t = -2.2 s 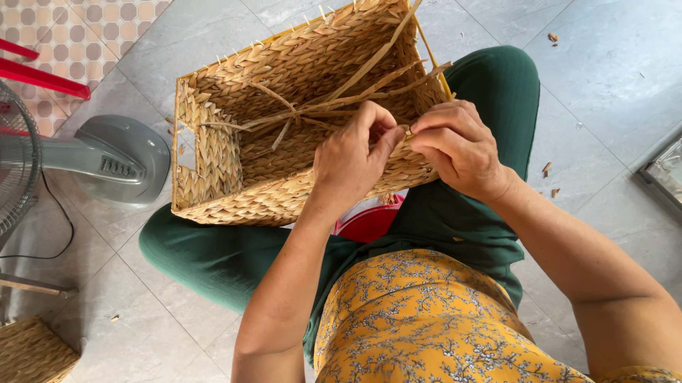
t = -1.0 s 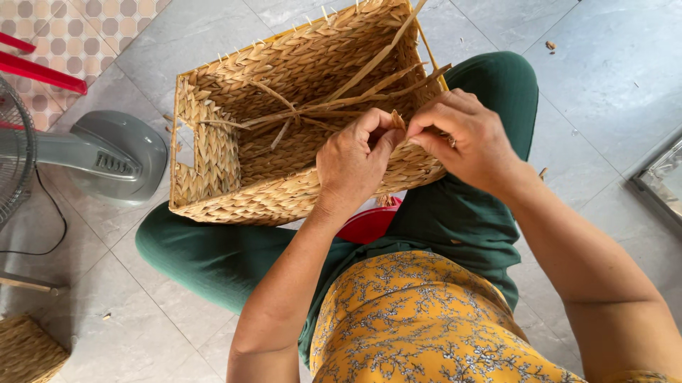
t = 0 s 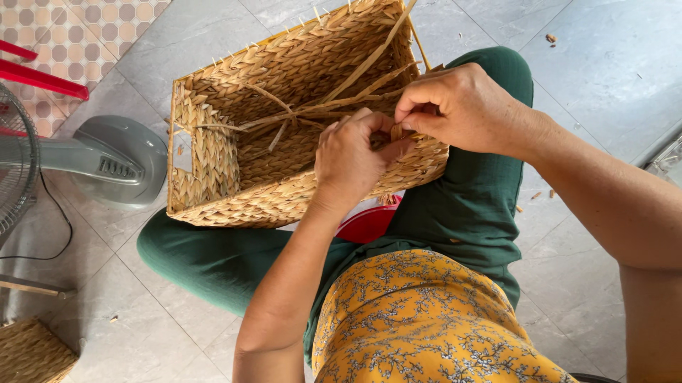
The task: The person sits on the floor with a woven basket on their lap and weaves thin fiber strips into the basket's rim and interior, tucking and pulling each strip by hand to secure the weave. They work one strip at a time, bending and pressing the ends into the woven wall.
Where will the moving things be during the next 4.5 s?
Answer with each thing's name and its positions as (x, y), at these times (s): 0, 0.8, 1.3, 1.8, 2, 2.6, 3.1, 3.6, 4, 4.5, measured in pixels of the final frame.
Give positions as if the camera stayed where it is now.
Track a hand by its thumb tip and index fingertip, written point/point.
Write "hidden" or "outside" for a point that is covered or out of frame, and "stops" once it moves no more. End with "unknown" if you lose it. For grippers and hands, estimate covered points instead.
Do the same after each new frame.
long dried fiber strip: (382, 48) (382, 48) (382, 48) (382, 48) (382, 48) (382, 48) (382, 48) (382, 48) (382, 48) (406, 23)
left hand: (410, 148)/(390, 139) (399, 146)/(388, 130) (399, 129)/(399, 125) (405, 127)/(405, 133) (406, 129)/(405, 135) (402, 135)/(403, 133) (407, 146)/(402, 133) (398, 159)/(394, 147) (406, 167)/(407, 159) (364, 88)/(366, 88)
right hand: (409, 122)/(406, 116) (410, 135)/(415, 127) (421, 129)/(416, 124) (422, 143)/(424, 135) (422, 142)/(424, 137) (415, 145)/(419, 137) (416, 136)/(424, 132) (414, 141)/(421, 138) (429, 148)/(435, 147) (423, 152)/(428, 150)

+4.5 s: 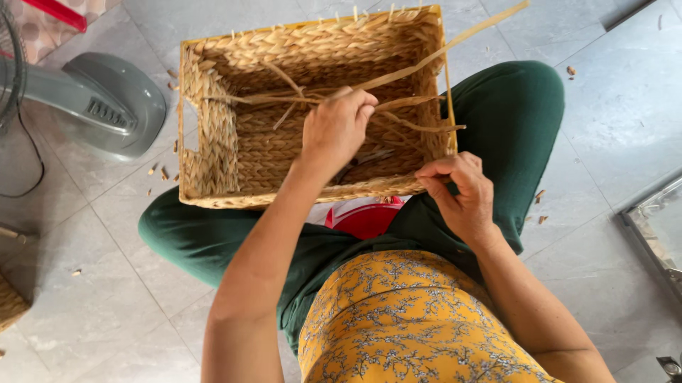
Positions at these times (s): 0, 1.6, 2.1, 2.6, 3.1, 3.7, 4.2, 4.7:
woven rectangular basket: (315, 113) (304, 119) (303, 131) (312, 137) (310, 134) (308, 133) (306, 133) (311, 135)
long dried fiber strip: (432, 56) hidden (455, 176) (489, 188) (533, 196) (511, 188) (478, 191) (468, 218)
left hand: (378, 102)/(379, 102) (382, 190)/(388, 171) (366, 178)/(381, 166) (400, 188)/(403, 178) (396, 176)/(397, 162) (405, 174)/(399, 167) stops

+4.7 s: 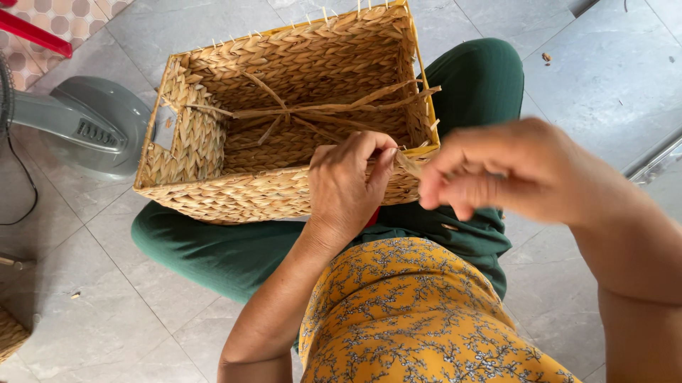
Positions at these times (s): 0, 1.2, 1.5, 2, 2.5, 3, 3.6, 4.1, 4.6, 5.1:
long dried fiber strip: (453, 176) (404, 40) (395, 26) (369, 23) (372, 25) (368, 26) (381, 31) (370, 35) (382, 42) (372, 57)
left hand: (393, 148)/(386, 149) (396, 147)/(382, 149) (393, 145)/(385, 148) (391, 148)/(380, 148) (392, 162)/(379, 148) (390, 163)/(372, 147) (390, 162)/(375, 148) (391, 158)/(379, 148) (388, 163)/(380, 151) (390, 163)/(374, 153)

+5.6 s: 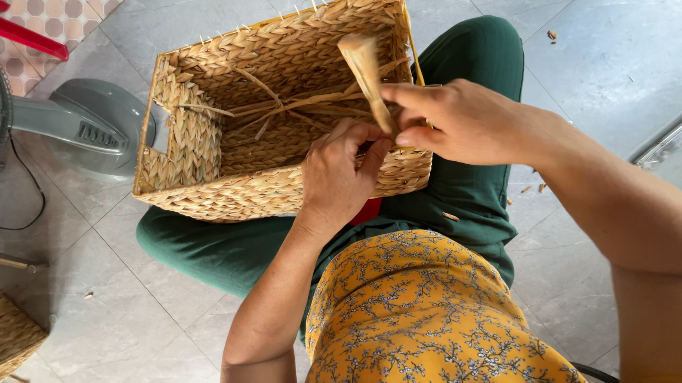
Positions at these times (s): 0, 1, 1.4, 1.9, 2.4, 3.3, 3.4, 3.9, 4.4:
woven rectangular basket: (286, 116) (278, 128) (273, 126) (284, 112) stops
long dried fiber strip: (359, 51) (365, 49) (368, 39) (452, 275) (488, 281) (463, 279) (462, 273) (462, 278) (464, 279)
left hand: (387, 141)/(380, 140) (358, 143)/(352, 151) (361, 144)/(355, 153) (379, 144)/(371, 148) (384, 142)/(378, 137) (378, 147)/(381, 128) (381, 141)/(385, 131) (387, 137)/(382, 138) (382, 151)/(389, 141)
right hand: (407, 135)/(391, 101) (379, 175)/(377, 159) (374, 173)/(383, 172) outside (446, 268)/(435, 248) (440, 182)/(411, 164) (432, 180)/(403, 157) (414, 187)/(403, 147) (435, 156)/(422, 145)

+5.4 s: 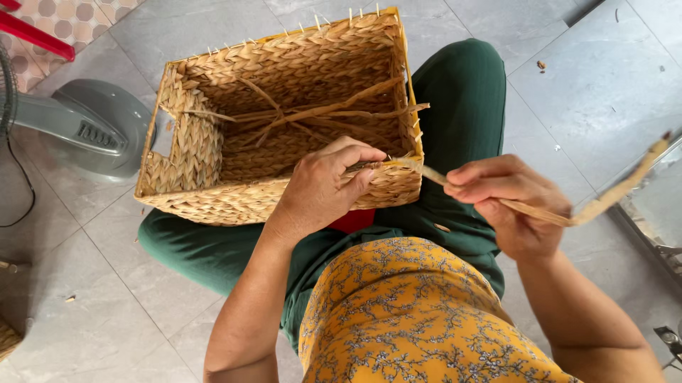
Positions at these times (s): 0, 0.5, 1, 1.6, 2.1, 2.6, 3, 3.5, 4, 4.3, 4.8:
long dried fiber strip: (533, 212) (506, 188) (507, 196) (496, 190) (488, 189) (488, 186) (488, 186) (488, 177) (459, 177) (476, 169) (431, 161)
left hand: (373, 171)/(378, 153) (377, 159)/(365, 162) (380, 176)/(368, 152) (365, 166)/(370, 145) (361, 166)/(374, 152) (373, 168)/(375, 154) (377, 169)/(375, 159) (376, 170)/(375, 160) (373, 172)/(372, 158) (375, 177)/(372, 165) (377, 163)/(372, 160)
right hand: (485, 194)/(471, 190) (456, 185)/(445, 184) (487, 192)/(469, 195) (449, 193)/(444, 191) (438, 196)/(436, 191) (433, 187)/(433, 182) (431, 187)/(431, 180) (436, 177)/(444, 162) (395, 187)/(394, 172) (385, 168)/(387, 164) (430, 168)/(429, 154)

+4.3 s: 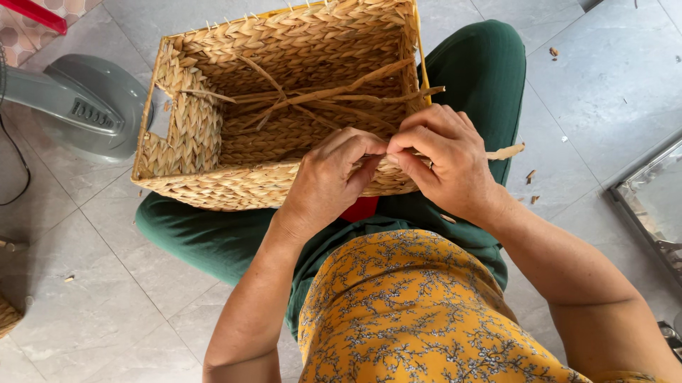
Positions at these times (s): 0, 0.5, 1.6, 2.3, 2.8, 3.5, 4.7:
long dried fiber strip: (488, 155) (440, 146) (380, 19) (376, 25) (391, 39) (379, 48) (393, 130)
left hand: (381, 162)/(379, 149) (384, 147)/(378, 145) (389, 148)/(383, 145) (387, 150)/(378, 146) (392, 159)/(378, 150) (386, 153)/(377, 143) (386, 141)/(374, 148)
right hand: (392, 153)/(395, 148) (439, 153)/(439, 138) unknown

